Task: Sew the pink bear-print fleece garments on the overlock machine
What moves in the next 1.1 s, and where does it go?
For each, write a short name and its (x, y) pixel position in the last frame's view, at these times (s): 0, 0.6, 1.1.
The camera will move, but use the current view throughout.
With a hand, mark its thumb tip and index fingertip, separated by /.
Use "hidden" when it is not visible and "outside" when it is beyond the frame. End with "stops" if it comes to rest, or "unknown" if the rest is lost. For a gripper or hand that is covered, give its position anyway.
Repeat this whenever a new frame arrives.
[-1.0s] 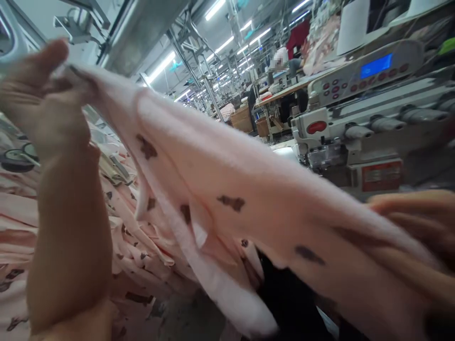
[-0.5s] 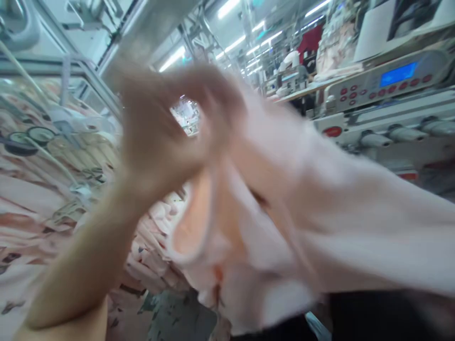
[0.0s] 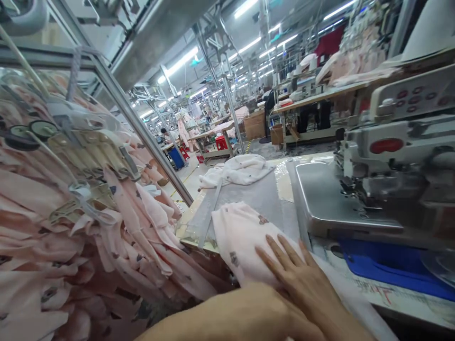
pink bear-print fleece garment: (259, 251) (259, 264) (242, 259)
right hand: (274, 270)/(258, 245) (277, 246)/(278, 251) (261, 259)/(260, 272)

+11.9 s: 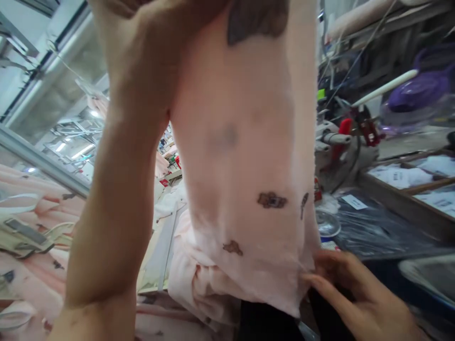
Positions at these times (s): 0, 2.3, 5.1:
pink bear-print fleece garment: (238, 189) (218, 259) hidden
right hand: (300, 272)/(305, 261) (261, 207)/(263, 215) unknown

